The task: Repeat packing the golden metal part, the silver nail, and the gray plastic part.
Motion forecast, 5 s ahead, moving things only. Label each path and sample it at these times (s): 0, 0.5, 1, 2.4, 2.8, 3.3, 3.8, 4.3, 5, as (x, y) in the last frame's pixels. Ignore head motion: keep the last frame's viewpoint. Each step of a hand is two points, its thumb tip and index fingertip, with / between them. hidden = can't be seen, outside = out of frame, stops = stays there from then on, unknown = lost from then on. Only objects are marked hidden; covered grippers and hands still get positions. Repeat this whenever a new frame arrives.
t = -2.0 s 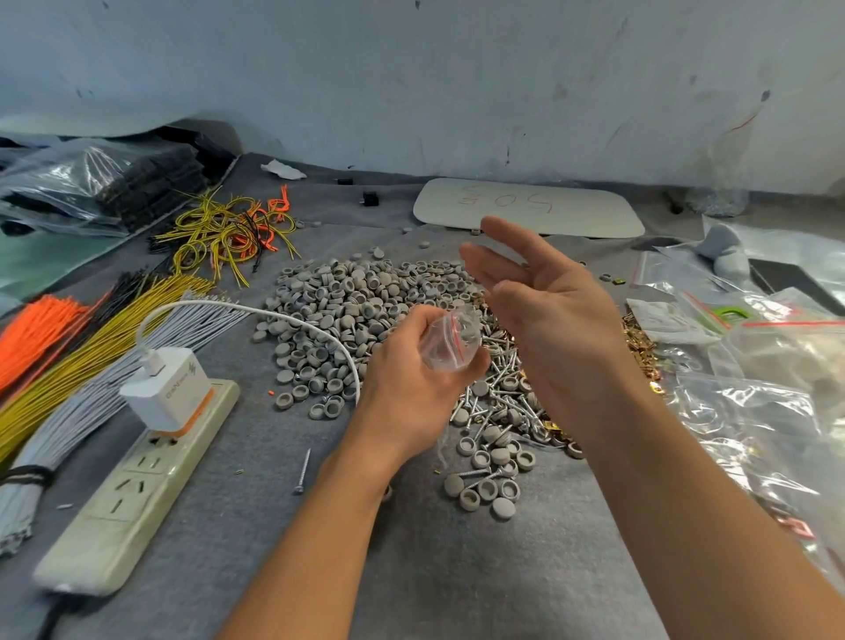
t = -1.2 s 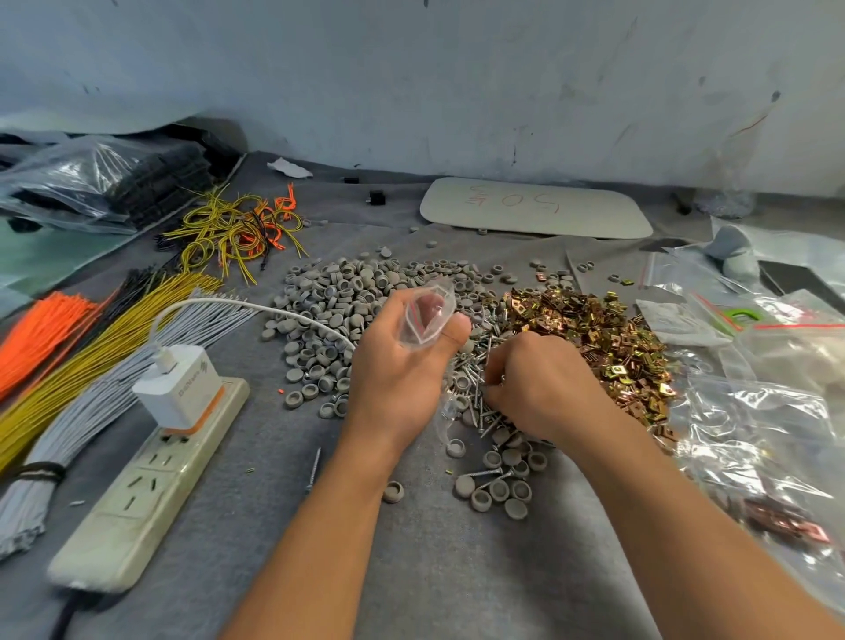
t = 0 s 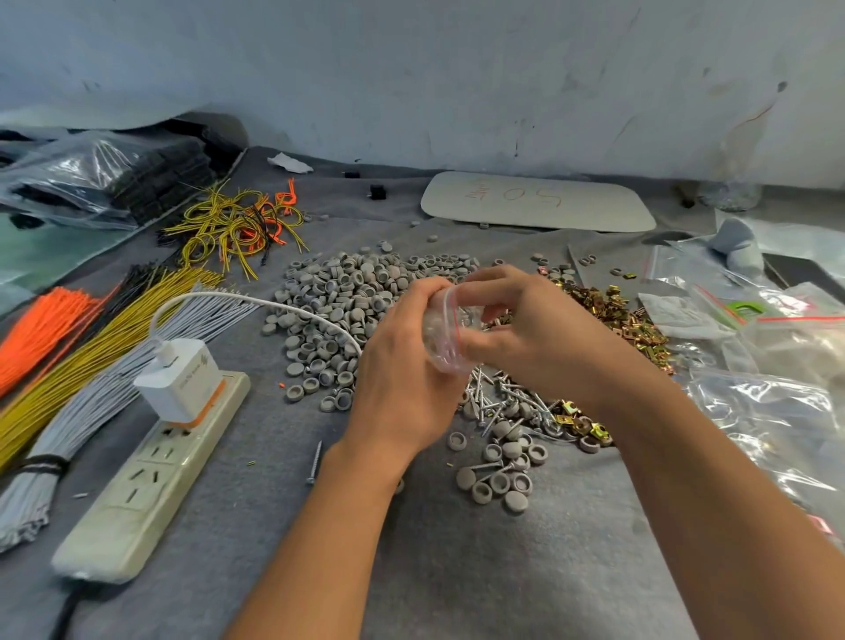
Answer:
small clear zip bag: (445, 335) (378, 321) (435, 330) (459, 353) (458, 359) (446, 349) (426, 321) (442, 333) (450, 335)
left hand: (477, 342)/(461, 297) (397, 286)/(421, 282) (455, 347)/(440, 286) (504, 396)/(480, 331) (499, 400)/(482, 318) (487, 376)/(482, 328) (464, 335)/(449, 289) (476, 348)/(461, 299) (484, 357)/(468, 305)
right hand: (435, 341)/(423, 312) (443, 368)/(483, 375) (480, 381)/(492, 386) (511, 339)/(519, 329) (484, 341)/(488, 329) (470, 345)/(451, 313) (529, 405)/(499, 397) (491, 381)/(511, 395) (503, 309)/(495, 310)

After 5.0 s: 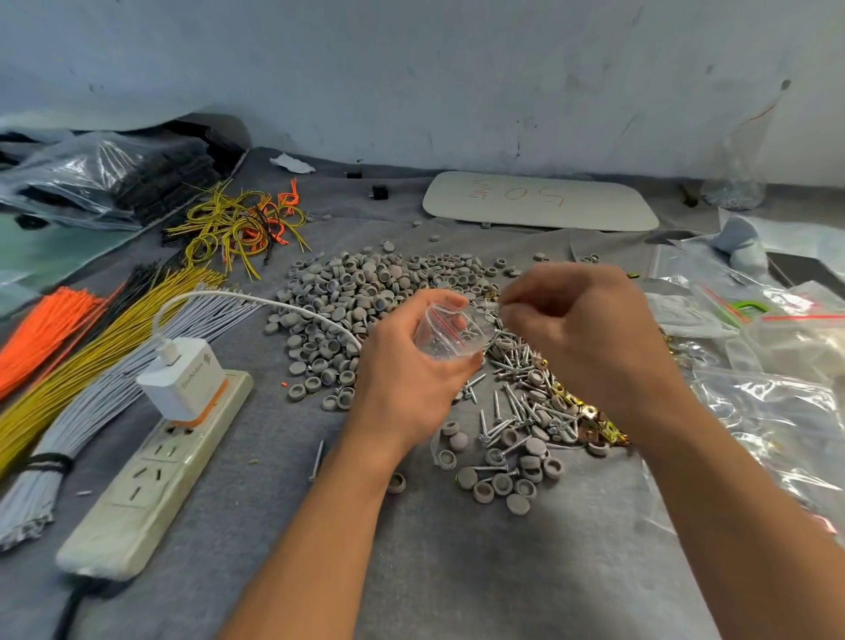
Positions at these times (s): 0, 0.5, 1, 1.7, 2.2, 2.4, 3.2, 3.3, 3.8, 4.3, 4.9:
small clear zip bag: (452, 334) (434, 319) (424, 315) (428, 318) (438, 322) (455, 344) (459, 381) (476, 379) (476, 357) (476, 359) (467, 369)
silver nail: hidden hidden hidden (490, 400) (508, 293) hidden hidden hidden hidden hidden hidden
left hand: (486, 355)/(470, 304) (475, 334)/(458, 288) (462, 323)/(441, 271) (464, 332)/(446, 275) (474, 342)/(444, 270) (493, 366)/(471, 276) (479, 355)/(517, 299) (483, 342)/(501, 295) (443, 308)/(445, 315) (437, 310)/(438, 312) (464, 326)/(462, 324)
right hand: (505, 307)/(497, 308) (529, 309)/(500, 298) (520, 405)/(484, 392) (517, 387)/(487, 392) (509, 300)/(498, 301) (474, 334)/(446, 340) (477, 356)/(472, 327) (485, 344)/(488, 330) (514, 315)/(513, 318) (515, 323)/(523, 324) (478, 329)/(491, 325)

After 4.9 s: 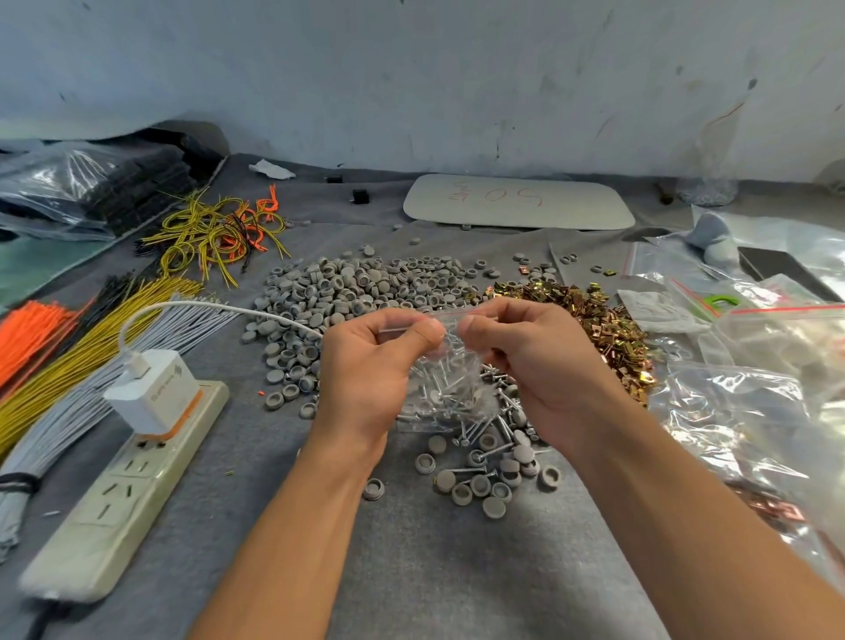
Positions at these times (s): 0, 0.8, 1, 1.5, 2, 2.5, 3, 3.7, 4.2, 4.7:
small clear zip bag: (442, 372) (443, 361) (439, 358) (472, 296) (468, 300) (507, 299) (482, 300) (471, 302) (718, 342) (790, 417)
left hand: (438, 329)/(436, 327) (415, 300)/(430, 317) (408, 297)/(436, 310) (447, 355)/(443, 326) (462, 352)/(449, 303) (441, 333)/(452, 332) (436, 313)/(440, 326) (457, 346)/(455, 330) (641, 401)/(652, 366) (844, 481)/outside
right hand: (452, 331)/(464, 327) (476, 312)/(471, 318) (442, 388)/(428, 361) (488, 308)/(464, 311) (462, 292)/(431, 328) (481, 315)/(445, 308) (460, 352)/(451, 336) (464, 349)/(457, 341) (663, 408)/(676, 383) outside

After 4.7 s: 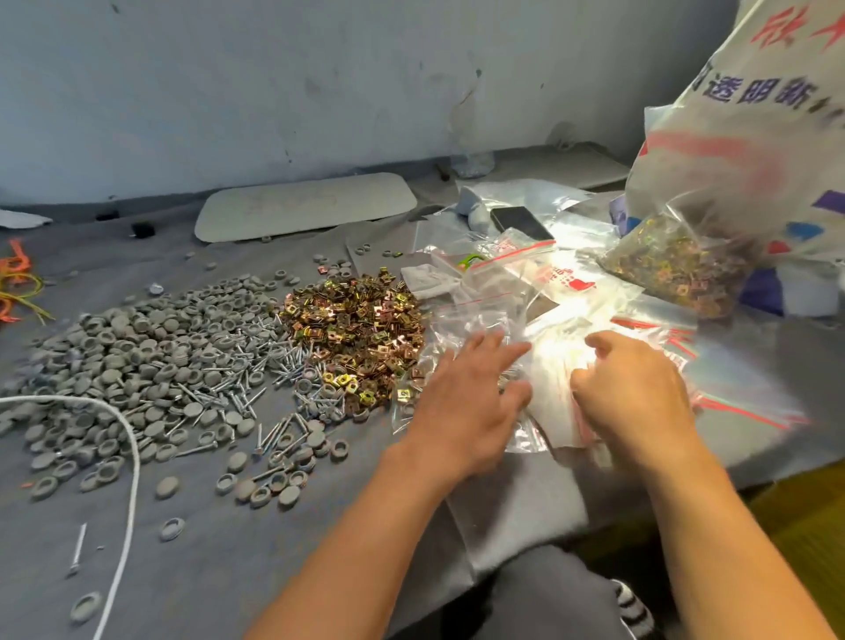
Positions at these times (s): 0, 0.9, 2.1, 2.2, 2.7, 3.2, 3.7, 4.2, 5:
small clear zip bag: (473, 346) (460, 347) (452, 353) stops
small clear zip bag: hidden hidden (515, 353) (515, 350) (485, 327) (389, 316) (310, 313) (252, 305) (218, 350)
large clear bag of empty zip bags: (614, 369) (609, 374) (611, 361) (609, 360) (622, 361) (630, 363) (644, 357) (469, 348) (469, 348)
left hand: (522, 376)/(525, 335) (497, 373)/(499, 350) (510, 353)/(502, 311) (496, 350)/(499, 316) (475, 319)/(467, 302) (379, 313)/(370, 302) (279, 307)/(271, 296) (256, 315)/(237, 293) (255, 374)/(232, 349)
right hand: (583, 374)/(583, 344) (570, 333)/(588, 347) (529, 360)/(520, 354) (533, 364)/(535, 358) (518, 365)/(514, 344) (499, 376)/(494, 346) (530, 356)/(543, 338) (362, 317)/(353, 311) (236, 361)/(237, 373)

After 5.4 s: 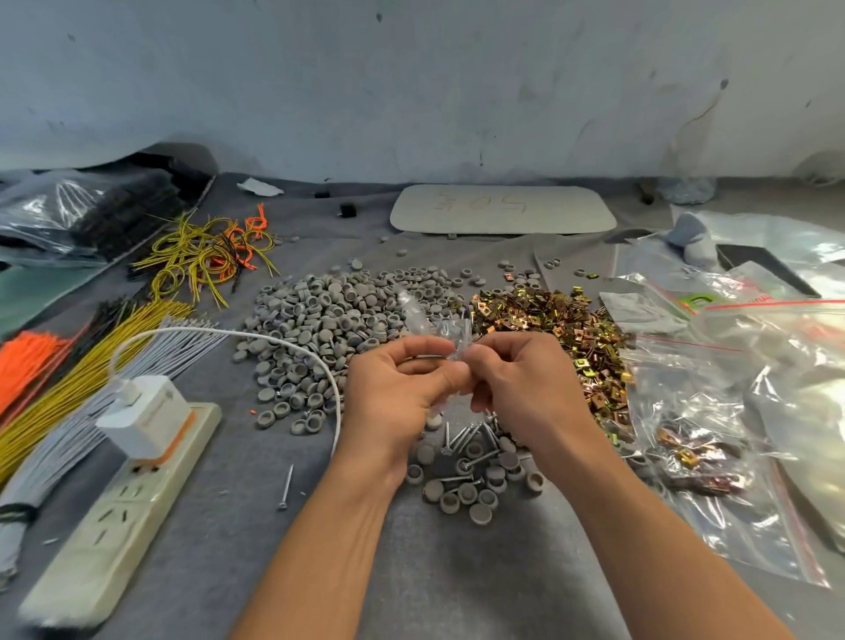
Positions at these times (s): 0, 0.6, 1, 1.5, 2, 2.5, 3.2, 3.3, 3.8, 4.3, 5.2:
small clear zip bag: (436, 330) (453, 347) (465, 336) (449, 348) (446, 349) (462, 369) (481, 364) (477, 371) (476, 383) (458, 360) (479, 376)
left hand: (469, 375)/(452, 351) (439, 362)/(455, 335) (471, 368)/(481, 369) (467, 377)/(472, 380) (411, 347)/(415, 360) (434, 355)/(436, 352) (487, 421)/(487, 304) (478, 411)/(473, 306) (457, 404)/(477, 336) (389, 355)/(396, 312) (456, 411)/(502, 324)
right hand: (470, 352)/(460, 382) (456, 361)/(458, 381) (464, 358)/(463, 393) (476, 367)/(467, 396) (480, 368)/(484, 409) (489, 371)/(486, 385) (473, 360)/(478, 382) (454, 369)/(458, 376) (473, 376)/(453, 393) (477, 385)/(438, 351) (476, 392)/(473, 385)

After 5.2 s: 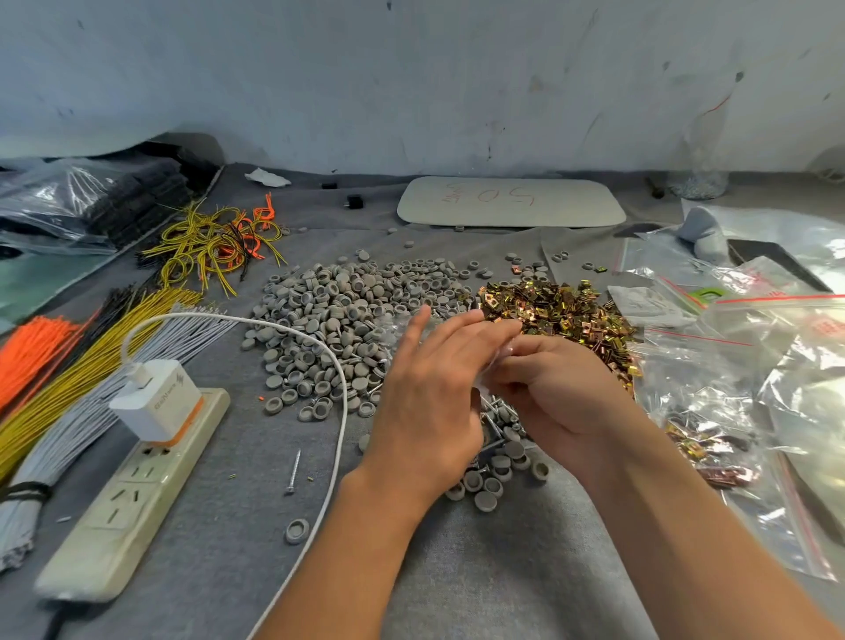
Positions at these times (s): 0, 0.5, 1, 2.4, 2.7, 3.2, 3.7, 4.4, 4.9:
small clear zip bag: (486, 366) (474, 366) (439, 379) (461, 363) (469, 364) (481, 366) (475, 366) (480, 364) (425, 325)
golden metal clip: hidden hidden hidden hidden (564, 339) (536, 302) (501, 331) (479, 326) hidden
left hand: (462, 401)/(510, 314) (455, 386)/(492, 306) (505, 409)/(518, 325) (468, 401)/(460, 353) (476, 402)/(464, 359) (509, 393)/(479, 364) (508, 385)/(475, 362) (518, 379)/(483, 356) (471, 331)/(446, 314)
right hand: (482, 382)/(480, 374) (472, 375)/(466, 371) (479, 389)/(475, 410) (560, 377)/(544, 375) (561, 347)/(558, 340) (525, 316)/(527, 308) (493, 351)/(492, 339) (483, 334)/(481, 330) (561, 382)/(547, 369)

